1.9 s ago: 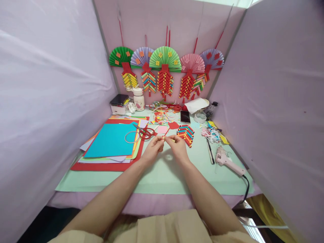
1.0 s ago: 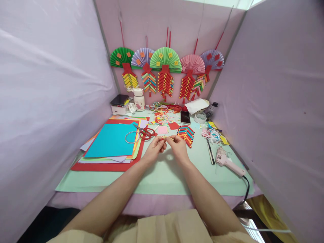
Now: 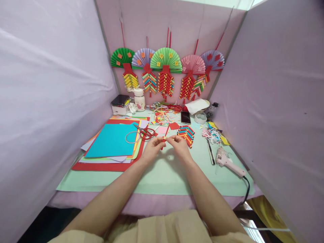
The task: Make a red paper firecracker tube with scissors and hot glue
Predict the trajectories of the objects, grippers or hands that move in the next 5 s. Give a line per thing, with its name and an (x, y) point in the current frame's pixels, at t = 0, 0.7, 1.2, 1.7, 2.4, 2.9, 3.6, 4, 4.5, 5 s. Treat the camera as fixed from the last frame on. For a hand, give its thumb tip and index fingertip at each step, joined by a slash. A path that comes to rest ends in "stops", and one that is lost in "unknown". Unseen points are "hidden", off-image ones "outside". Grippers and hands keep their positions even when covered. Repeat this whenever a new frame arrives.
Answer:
left hand: (166, 143)/(166, 141) (166, 141)/(164, 141) (164, 140)/(164, 139) (165, 141)/(165, 138) (164, 141)/(165, 139) (164, 141)/(162, 136) (165, 143)/(163, 136) (164, 141)/(162, 135) (163, 141)/(162, 136) (164, 141)/(165, 140)

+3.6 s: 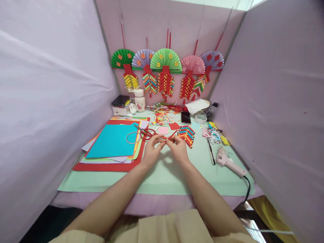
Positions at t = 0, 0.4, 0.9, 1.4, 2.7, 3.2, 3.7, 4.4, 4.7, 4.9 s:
thin red paper tassel with yellow band: (168, 138) (166, 138) (166, 138) (166, 139) (164, 141) (160, 138) (136, 128) (141, 127) (144, 128) (146, 128)
red-handled scissors: (145, 132) (145, 132) (145, 132) (145, 132) (145, 132) (145, 132) (142, 129) (166, 135) (160, 140) (162, 141)
left hand: (165, 143)/(164, 137) (164, 141)/(162, 136) (164, 141)/(162, 136) (165, 141)/(165, 141) (165, 143)/(164, 143) (160, 138)/(159, 138) (139, 126)/(136, 126) (143, 128)/(141, 128) (145, 129)/(145, 129) (147, 130)/(146, 129)
right hand: (167, 140)/(169, 143) (166, 140)/(167, 140) (167, 140)/(167, 140) (167, 142)/(167, 143) (166, 143)/(167, 144) (166, 142)/(167, 138) (147, 134)/(146, 133) (168, 140)/(170, 134) (160, 147)/(165, 139) (162, 147)/(165, 140)

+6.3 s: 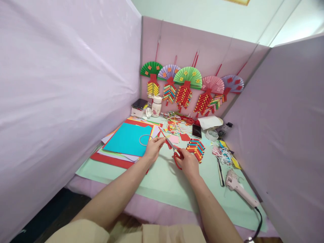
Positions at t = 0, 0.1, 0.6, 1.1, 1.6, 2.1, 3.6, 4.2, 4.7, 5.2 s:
thin red paper tassel with yellow band: (165, 138) (165, 138) (165, 138) (178, 149) (177, 149) (179, 149) (180, 148) (163, 135) (149, 132) (161, 132)
red-handled scissors: (175, 151) (175, 151) (172, 155) (177, 159) (177, 159) (177, 159) (177, 159) (175, 156) (173, 156) (176, 151)
left hand: (167, 139)/(165, 140) (167, 139)/(165, 140) (166, 137)/(165, 138) (179, 151)/(177, 151) (178, 152)/(176, 151) (180, 152)/(178, 152) (180, 155)/(180, 154) (165, 136)/(164, 136) (150, 132)/(150, 131) (163, 136)/(160, 135)
right hand: (176, 155)/(176, 150) (175, 155)/(177, 151) (175, 158)/(175, 155) (180, 152)/(179, 152) (180, 152)/(179, 153) (180, 151)/(179, 153) (180, 150)/(176, 147) (176, 155)/(176, 154) (174, 160)/(174, 156) (177, 152)/(177, 148)

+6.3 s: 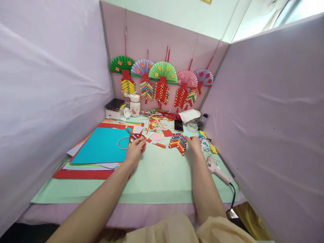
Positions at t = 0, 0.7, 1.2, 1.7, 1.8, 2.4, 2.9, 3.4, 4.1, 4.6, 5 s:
thin red paper tassel with yellow band: (145, 138) (154, 141) (151, 137) (157, 118) (158, 118) hidden hidden hidden hidden hidden hidden
red-handled scissors: (135, 136) (135, 136) (135, 136) (135, 136) (135, 136) (135, 136) (135, 136) (136, 137) (140, 129) stops
multicolored paper firecracker bundle: (178, 142) (179, 132) (160, 120) stops
small red paper tube: (160, 145) (160, 145) (160, 145) (157, 132) (162, 129) (167, 129) hidden hidden hidden hidden hidden
left hand: (148, 139)/(146, 140) (157, 144)/(154, 145) (152, 141)/(150, 143) (160, 118)/(158, 118) (161, 119)/(159, 119) (155, 127)/(154, 128) (114, 156)/(108, 149) (113, 168)/(109, 159) (98, 166)/(96, 158) (85, 169)/(72, 158) (85, 166)/(74, 155)
right hand: (185, 136)/(187, 140) (183, 126)/(187, 128) (170, 112)/(171, 112) (158, 133)/(155, 133) (161, 130)/(159, 130) (167, 128)/(166, 130) (158, 134)/(158, 132) (123, 150)/(123, 143) (121, 157)/(120, 147) (117, 171)/(119, 156) (107, 173)/(113, 157)

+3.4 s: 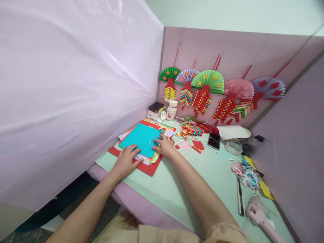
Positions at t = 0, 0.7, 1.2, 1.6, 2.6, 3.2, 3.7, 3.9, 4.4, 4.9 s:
red-handled scissors: (167, 138) (172, 133) stops
stack of colored paper with blue top sheet: (141, 140) (141, 140) (143, 140) (143, 138) (144, 136) (147, 134) (148, 134) (147, 134) (147, 135) (150, 135)
left hand: (142, 159)/(141, 150) (134, 153)/(134, 146) (126, 152)/(121, 140) (126, 149)/(122, 138) (138, 149)/(134, 143) (142, 151)/(141, 147) (129, 151)/(124, 144) (133, 151)/(126, 142) (135, 151)/(129, 142) (122, 154)/(118, 147)
right hand: (153, 147)/(154, 141) (151, 153)/(152, 143) (145, 163)/(150, 150) (138, 161)/(145, 149) (140, 156)/(146, 146) (151, 148)/(148, 144) (154, 147)/(150, 144) (153, 147)/(150, 144) stops

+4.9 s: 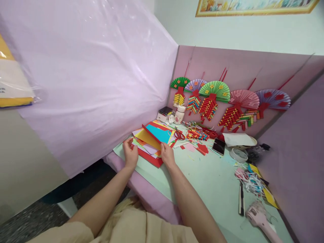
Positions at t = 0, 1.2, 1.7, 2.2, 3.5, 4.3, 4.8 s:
lavender paper sheet: (150, 149) (152, 148) (154, 146) (156, 141) (153, 149) (147, 149) (144, 150)
right hand: (162, 144)/(158, 143) (155, 147)/(156, 144) (159, 145)/(157, 145) (161, 144)/(160, 140) (156, 146)/(155, 148) (146, 148)/(146, 141) (149, 146)/(150, 140)

